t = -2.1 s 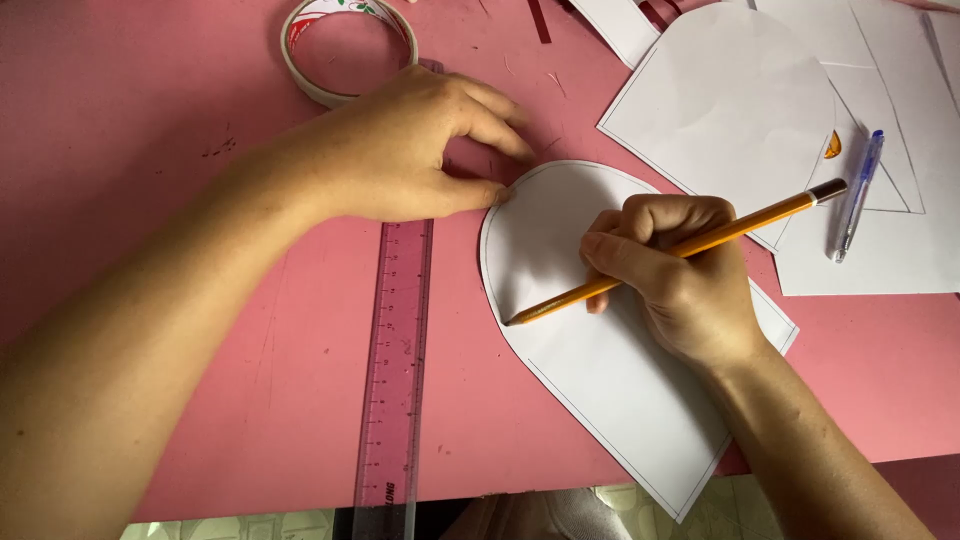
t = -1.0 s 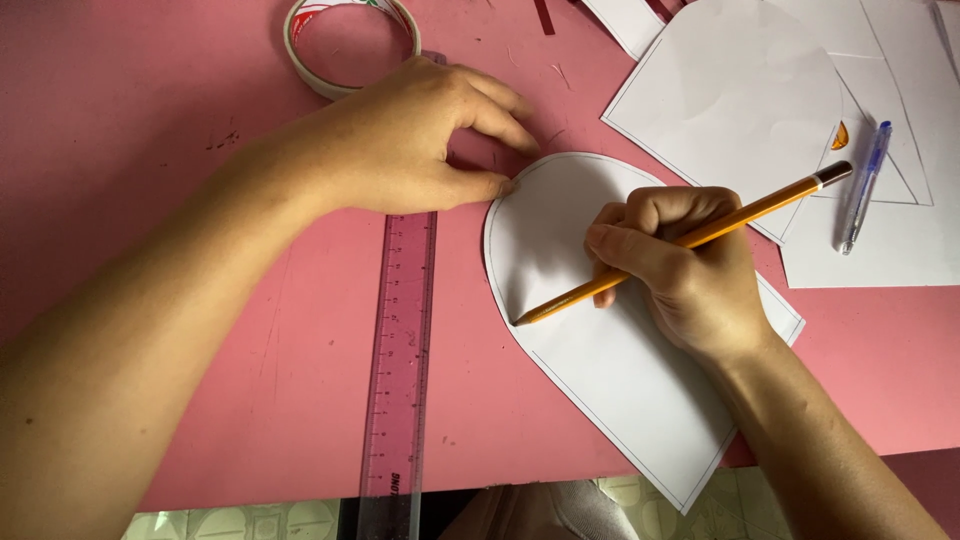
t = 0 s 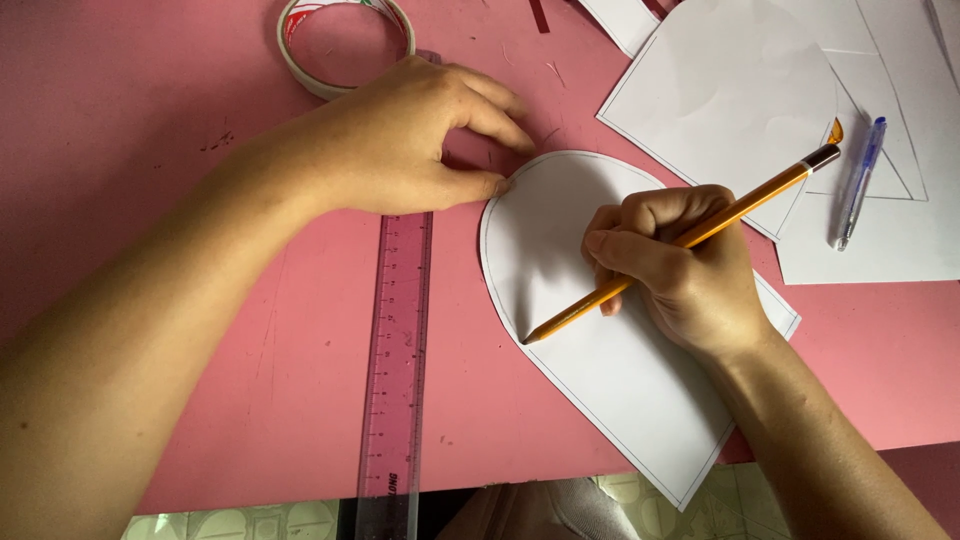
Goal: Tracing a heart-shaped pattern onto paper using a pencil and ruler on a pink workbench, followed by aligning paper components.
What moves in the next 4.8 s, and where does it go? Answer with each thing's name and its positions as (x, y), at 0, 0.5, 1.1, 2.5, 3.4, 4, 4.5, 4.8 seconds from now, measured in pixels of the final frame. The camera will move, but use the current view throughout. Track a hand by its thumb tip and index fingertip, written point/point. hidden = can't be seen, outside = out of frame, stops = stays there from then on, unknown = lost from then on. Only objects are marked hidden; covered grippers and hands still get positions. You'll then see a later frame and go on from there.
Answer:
yellow pencil: (681, 245) (682, 242) (676, 247) outside outside outside outside outside
white arch-shaped paper pattern: (624, 312) (624, 312) (624, 312) (732, 225) (492, 55) stops
white arch-shaped paper pattern: (723, 105) (723, 105) (723, 105) (723, 105) (706, 111) (755, 36) (683, 183) (729, 205)
left hand: (508, 180)/(541, 172) (511, 178)/(544, 169) (506, 184)/(538, 160) (736, 59)/outside (719, 152)/(644, 68) (737, 162)/(721, 109) (720, 361)/(679, 290) (680, 275)/(631, 185)
right hand: (588, 243)/(649, 286) (597, 242)/(650, 279) (587, 248)/(655, 282) outside outside outside (959, 251)/outside outside

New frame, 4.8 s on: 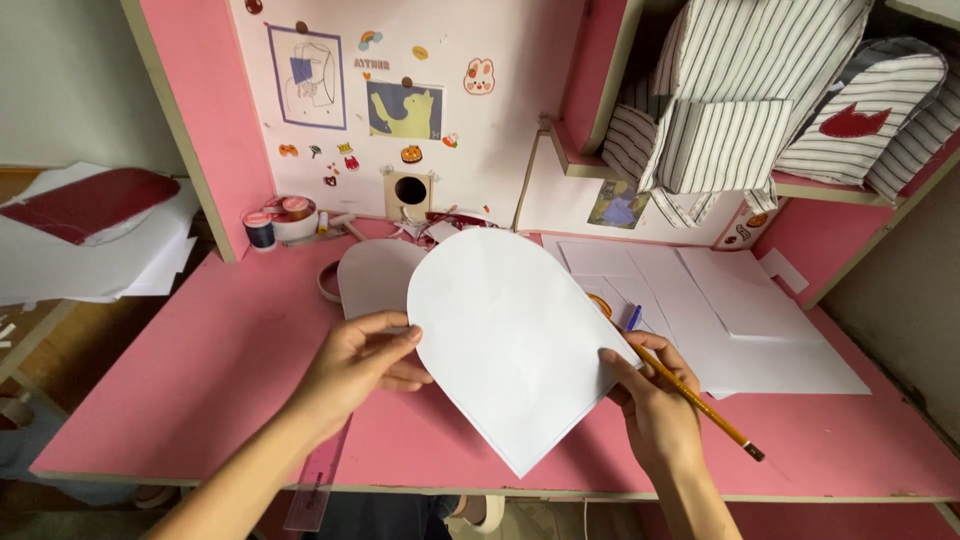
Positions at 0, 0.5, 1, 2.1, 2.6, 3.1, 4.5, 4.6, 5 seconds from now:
yellow pencil: (687, 393) (713, 407) (675, 386) (561, 374) (563, 375) (564, 382) (555, 386) stops
white arch-shaped paper pattern: (514, 343) (519, 341) (515, 392) (517, 414) (514, 411) (522, 398) stops
left hand: (417, 336)/(422, 319) (416, 323)/(418, 329) (434, 314)/(440, 293) (427, 377)/(419, 390) (437, 378)/(412, 384) (440, 389)/(406, 367) stops
right hand: (605, 356)/(622, 342) (619, 370)/(637, 354) (600, 378)/(606, 361) (506, 347)/(512, 367) (513, 354)/(523, 359) (515, 362)/(524, 366) (510, 362)/(516, 371) stops

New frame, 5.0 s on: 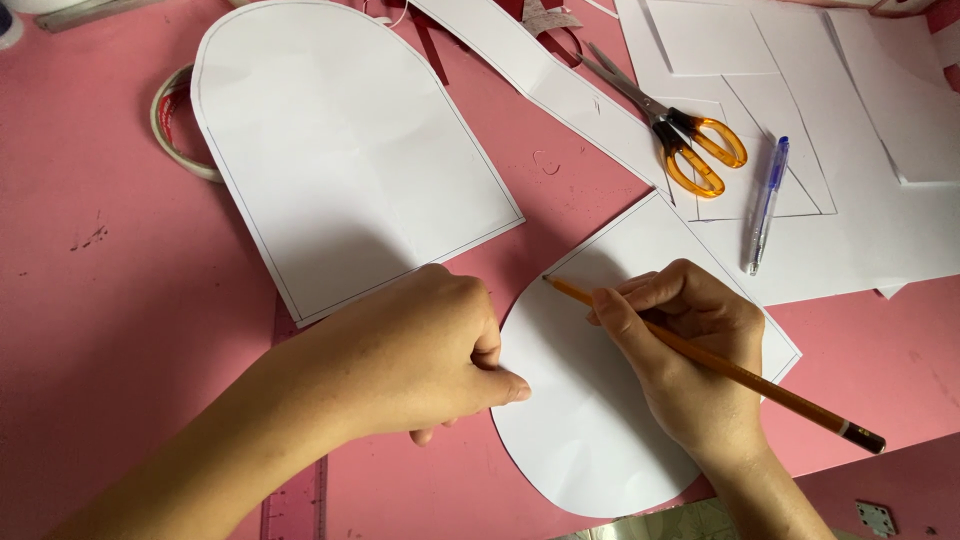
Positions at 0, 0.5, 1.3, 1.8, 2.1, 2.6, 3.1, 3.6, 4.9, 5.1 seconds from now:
yellow pencil: (711, 360) (705, 366) (701, 368) (698, 367) (698, 366) (699, 366) (695, 368) (692, 370) stops
left hand: (498, 390)/(427, 376) (503, 395)/(424, 386) (501, 391)/(428, 390) (505, 409)/(427, 396) (488, 407)/(428, 411) (469, 377)/(436, 412) (463, 382)/(432, 407) stops
right hand: (602, 299)/(618, 313) (595, 308)/(609, 323) (588, 317)/(605, 331) (586, 316)/(604, 329) (590, 314)/(603, 325) (588, 315)/(603, 326) (584, 321)/(597, 333) (581, 325)/(599, 338) (575, 333)/(601, 345) (575, 336)/(596, 349)

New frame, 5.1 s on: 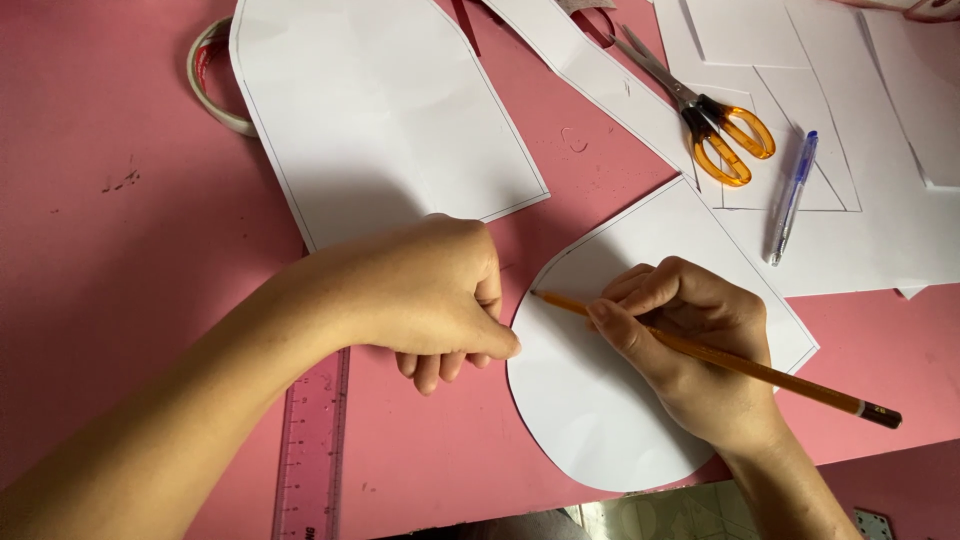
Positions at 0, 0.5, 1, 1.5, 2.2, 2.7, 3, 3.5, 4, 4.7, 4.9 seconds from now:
left hand: (486, 351)/(458, 371) (479, 348)/(457, 371) (483, 347)/(451, 374) (483, 350)/(452, 376) (477, 349)/(454, 377) (478, 349)/(452, 378) (475, 353)/(452, 376) (476, 350)/(454, 377) (477, 339)/(456, 377) (495, 323)/(466, 363) (500, 324)/(467, 365)
right hand: (600, 313)/(621, 327) (598, 318)/(621, 332) (591, 324)/(620, 337) (589, 334)/(613, 345) (588, 332)/(613, 342) (591, 334)/(612, 345) (584, 345)/(605, 353) (585, 350)/(607, 362) (590, 348)/(611, 361) (599, 324)/(629, 355) (596, 328)/(624, 355)

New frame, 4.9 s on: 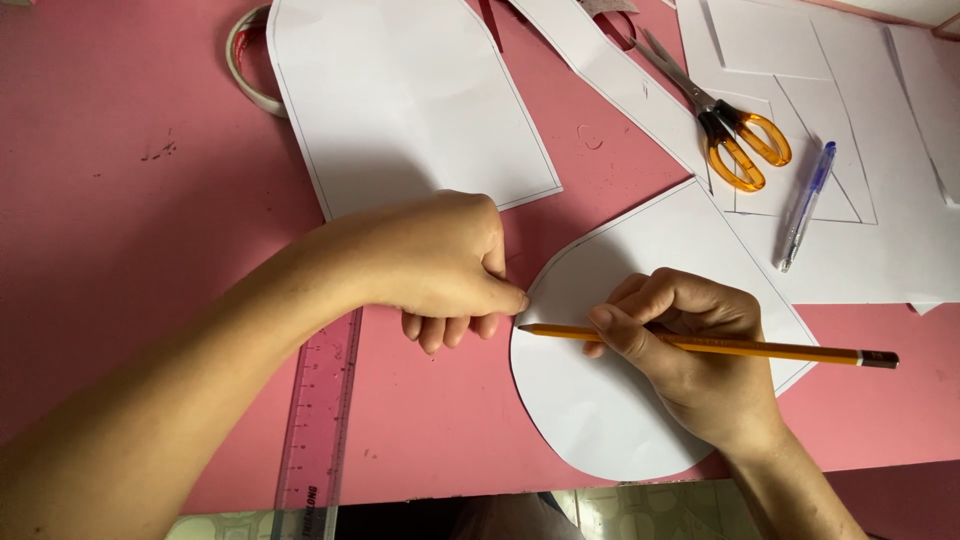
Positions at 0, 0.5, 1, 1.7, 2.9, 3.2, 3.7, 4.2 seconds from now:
yellow pencil: (708, 345) (706, 348) (710, 352) (714, 361) (716, 360) stops
right hand: (600, 316)/(626, 343) (593, 320)/(622, 347) (593, 324)/(620, 353) (595, 337)/(619, 368) (594, 344)/(622, 374) (595, 348)/(622, 379) stops

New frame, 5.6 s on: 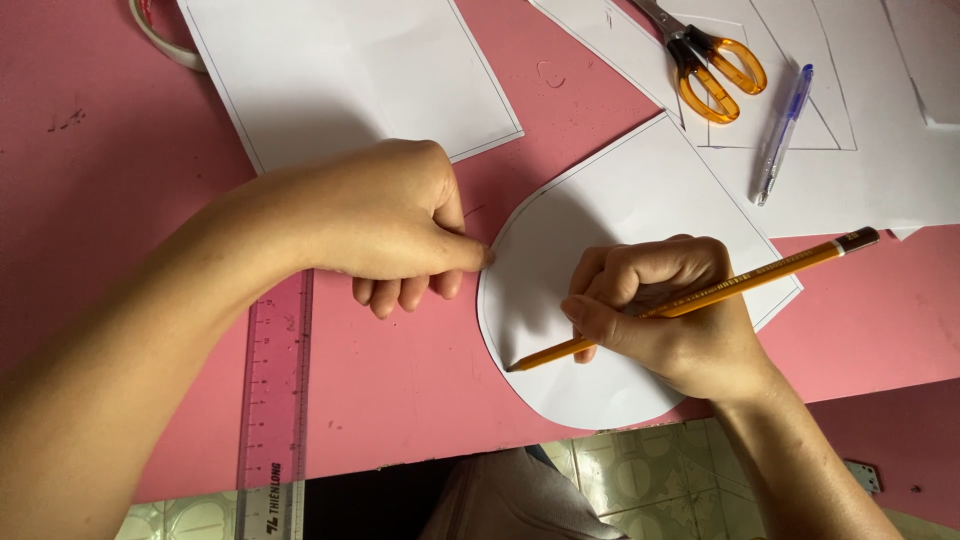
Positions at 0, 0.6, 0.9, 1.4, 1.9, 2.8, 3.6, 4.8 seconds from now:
yellow pencil: (691, 303) (702, 293) (704, 287) (754, 295) (671, 229) (656, 261) (633, 266) (631, 267)
white arch-shaped paper pattern: (624, 278) (624, 278) (624, 278) (631, 279) (588, 314) (601, 324) stops
left hand: (467, 262)/(431, 306) (479, 260)/(440, 303) (544, 212)/(523, 255) (544, 271)/(556, 162) (516, 183)/(569, 116) (457, 194)/(470, 190) (450, 200)/(463, 189) (439, 198)/(463, 191)
right hand: (565, 309)/(612, 347) (577, 283)/(628, 320) (583, 258)/(612, 292) (716, 240)/(629, 294) (647, 159)/(640, 165) (547, 192)/(567, 228) (509, 215)/(535, 252) (501, 223)/(528, 251)

